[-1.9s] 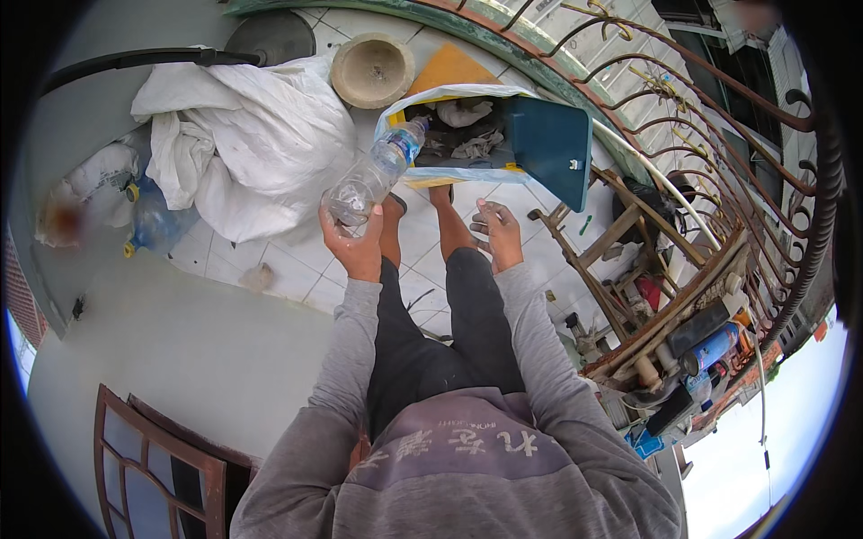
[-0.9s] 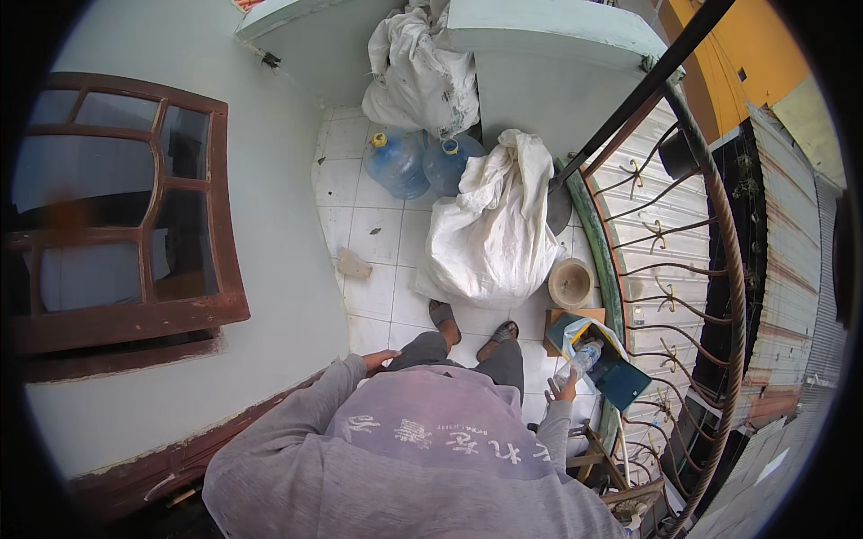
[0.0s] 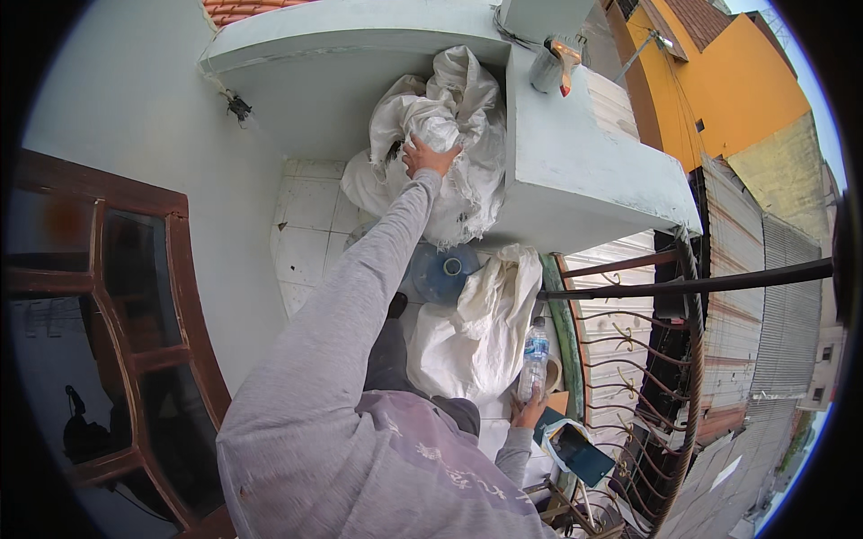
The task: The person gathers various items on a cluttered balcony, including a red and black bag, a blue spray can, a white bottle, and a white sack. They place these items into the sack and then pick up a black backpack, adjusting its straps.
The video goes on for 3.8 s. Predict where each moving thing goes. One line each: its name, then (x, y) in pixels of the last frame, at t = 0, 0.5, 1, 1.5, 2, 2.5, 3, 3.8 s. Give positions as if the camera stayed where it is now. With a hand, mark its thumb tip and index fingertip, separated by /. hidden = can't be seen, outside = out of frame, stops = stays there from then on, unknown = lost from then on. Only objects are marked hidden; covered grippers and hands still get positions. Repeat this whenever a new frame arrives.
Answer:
clear plastic water bottle: (534, 361) (500, 302) (540, 280) (501, 312) (488, 357) (470, 355) (492, 393) (567, 466)
left hand: (455, 154)/(409, 138) (388, 184)/(388, 177) (428, 184)/(397, 162) (440, 124)/(429, 116) (423, 150)/(424, 132) (367, 222)/(362, 220) (349, 298)/(349, 295) (389, 361)/(390, 352)
right hand: (536, 388)/(541, 387) (499, 338)/(514, 339) (531, 332)/(552, 331) (498, 348)/(518, 350) (483, 383)/(503, 393) (467, 376)/(485, 388) (486, 407)/(500, 423) (558, 467)/(561, 479)

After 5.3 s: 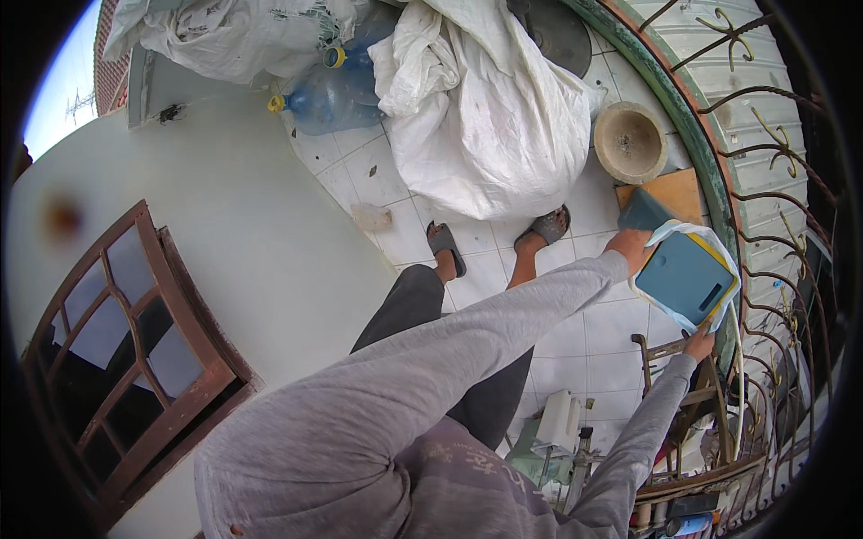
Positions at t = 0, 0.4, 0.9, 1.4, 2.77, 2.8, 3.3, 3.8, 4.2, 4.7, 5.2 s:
teal lidded trash bin with liner: (681, 274) (656, 271) (442, 281) (341, 228) hidden hidden hidden hidden hidden hidden (518, 452)
left hand: (655, 246)/(647, 245) (606, 256)/(603, 258) (394, 308)/(406, 312) (357, 271)/(365, 270) (465, 441)/(472, 429) (467, 444)/(473, 432) (476, 473)/(484, 463) (471, 490)/(481, 485) (579, 454)/(586, 450) (644, 420)/(644, 423) (632, 431)/(639, 436)
right hand: (711, 316)/(706, 323) (695, 320)/(698, 327) (527, 298)/(529, 282) (356, 182)/(359, 178) (443, 390)/(449, 385) (433, 381)/(439, 375) (445, 422)/(450, 418) (428, 392)/(431, 387) (463, 438)/(466, 434) (509, 436)/(509, 429) (510, 439)/(514, 436)

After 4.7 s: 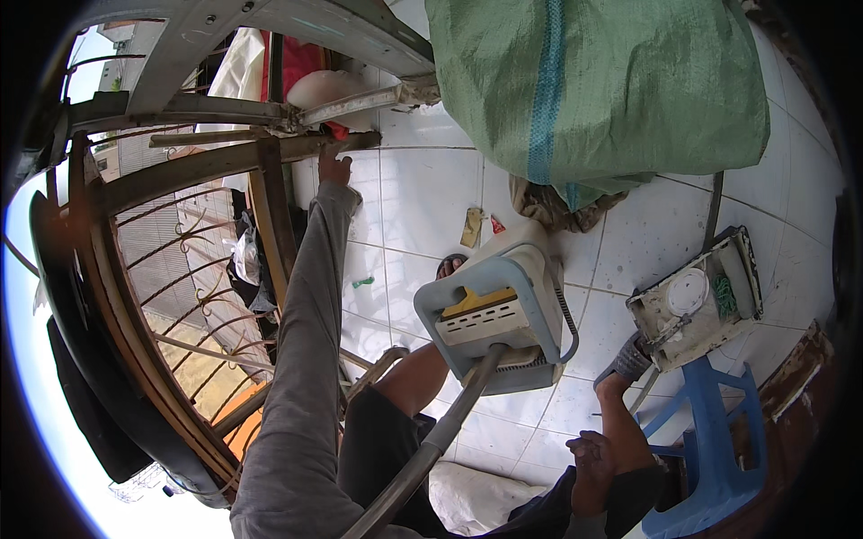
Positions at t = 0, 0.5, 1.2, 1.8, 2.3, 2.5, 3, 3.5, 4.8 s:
red and black fabric bag: (334, 132) (334, 132) (334, 169) (368, 256) (323, 379) (370, 523) outside hidden hidden
left hand: (347, 158)/(345, 142) (356, 130)/(334, 124) (315, 213)/(322, 207) (291, 280)/(300, 273) (273, 415)/(283, 401) (298, 523)/(300, 516) outside unknown
right hand: (578, 446)/(582, 435) (570, 452)/(560, 448) (579, 458)/(582, 444) (586, 465)/(588, 450) (546, 521)/(567, 487) outside/(486, 532) outside unknown

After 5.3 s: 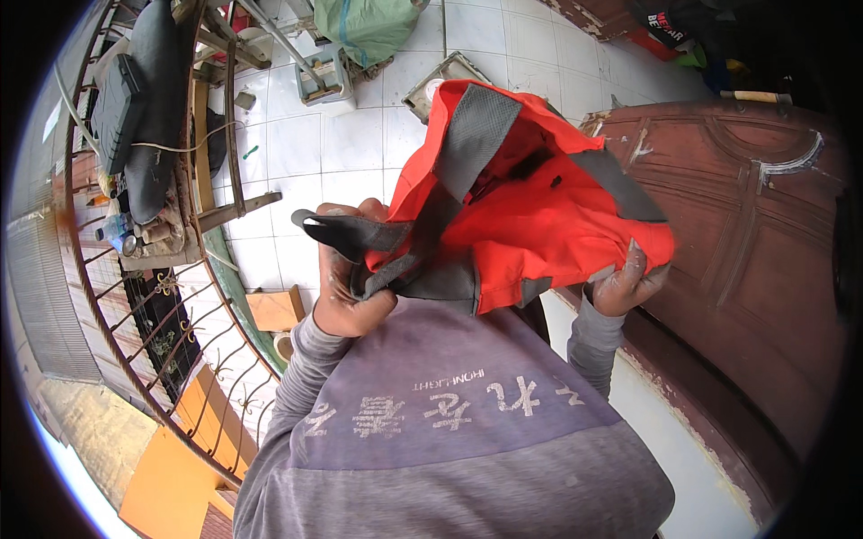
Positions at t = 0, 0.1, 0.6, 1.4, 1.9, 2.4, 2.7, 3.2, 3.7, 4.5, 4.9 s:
red and black fabric bag: (512, 199) (516, 195) (546, 172) (543, 193) (534, 185) (523, 189) (537, 187) (532, 179) (532, 182) (536, 177) (542, 169)
purple and black toothbrush: hidden hidden hidden hidden hidden hidden (545, 243) hidden hidden (578, 222) (519, 176)
left hand: (378, 286)/(362, 225) (401, 249)/(397, 176) (496, 189)/(489, 147) (515, 201)/(509, 170) (500, 192)/(494, 154) (513, 190)/(512, 160) (508, 178)/(501, 157) (515, 167)/(508, 159) (529, 149)/(525, 148) (509, 150)/(503, 146) (494, 168)/(495, 166)
right hand: (635, 244)/(644, 228) (607, 238)/(617, 226) (578, 190)/(588, 191) (561, 237)/(554, 248) (532, 191)/(531, 191) (508, 197)/(508, 200) (544, 247)/(547, 252) (530, 239)/(538, 236) (536, 214)/(547, 218) (575, 218)/(566, 221) (509, 181)/(518, 179)

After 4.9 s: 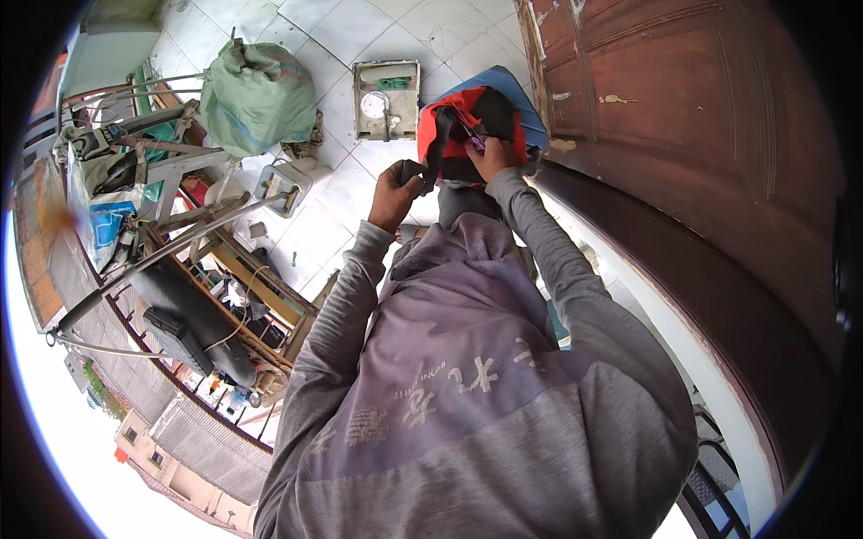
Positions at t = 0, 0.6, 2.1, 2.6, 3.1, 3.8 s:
red and black fabric bag: (469, 132) (472, 132) (497, 151) (495, 150) (411, 172) (291, 347)
purple and black toothbrush: (472, 137) hidden hidden (566, 148) (440, 94) (238, 273)
left hand: (421, 180)/(425, 171) (422, 196)/(421, 192) (413, 161)/(415, 165) (435, 174)/(435, 173) (355, 213)/(349, 226) (299, 348)/(303, 350)
right hand: (466, 152)/(475, 140) (486, 139)/(490, 128) (507, 207)/(503, 198) (542, 169)/(544, 145) (452, 104)/(428, 102) (249, 269)/(259, 277)

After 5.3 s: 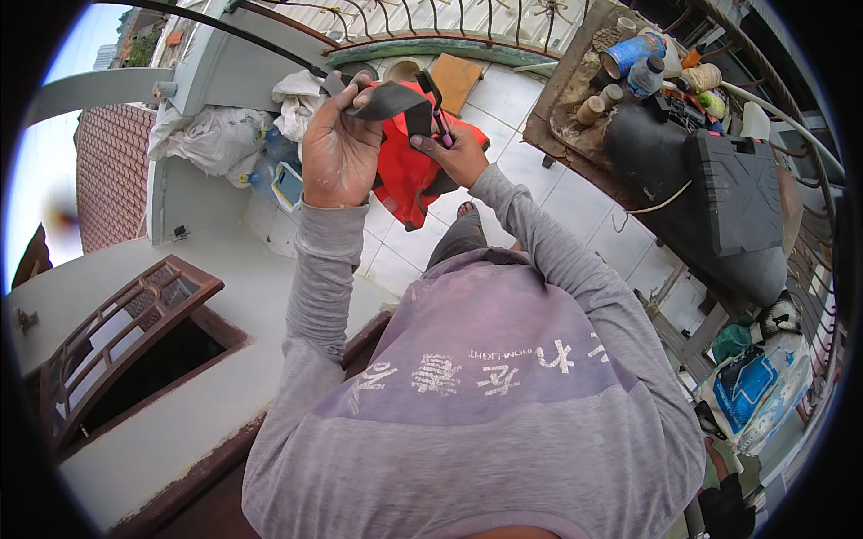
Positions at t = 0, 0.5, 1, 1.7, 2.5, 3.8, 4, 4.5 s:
red and black fabric bag: (418, 155) (419, 167) (383, 157) (408, 69) (468, 28) (448, 8) (466, 5) outside
purple and black toothbrush: (437, 110) (415, 48) (426, 164) hidden hidden hidden hidden hidden
blue spray can: (631, 55) (631, 55) (631, 55) (631, 55) (631, 55) (669, 47) (619, 28) outside
left hand: (334, 96)/(348, 74) (393, 129)/(404, 109) (385, 132)/(405, 120) (382, 48)/(406, 32) outside outside outside outside
right hand: (410, 144)/(416, 140) (401, 80)/(409, 89) (436, 179)/(447, 176) (583, 118)/(614, 111) (597, 97)/(625, 101) (637, 26)/(684, 41) (599, 18)/(643, 23) (443, 9)/outside

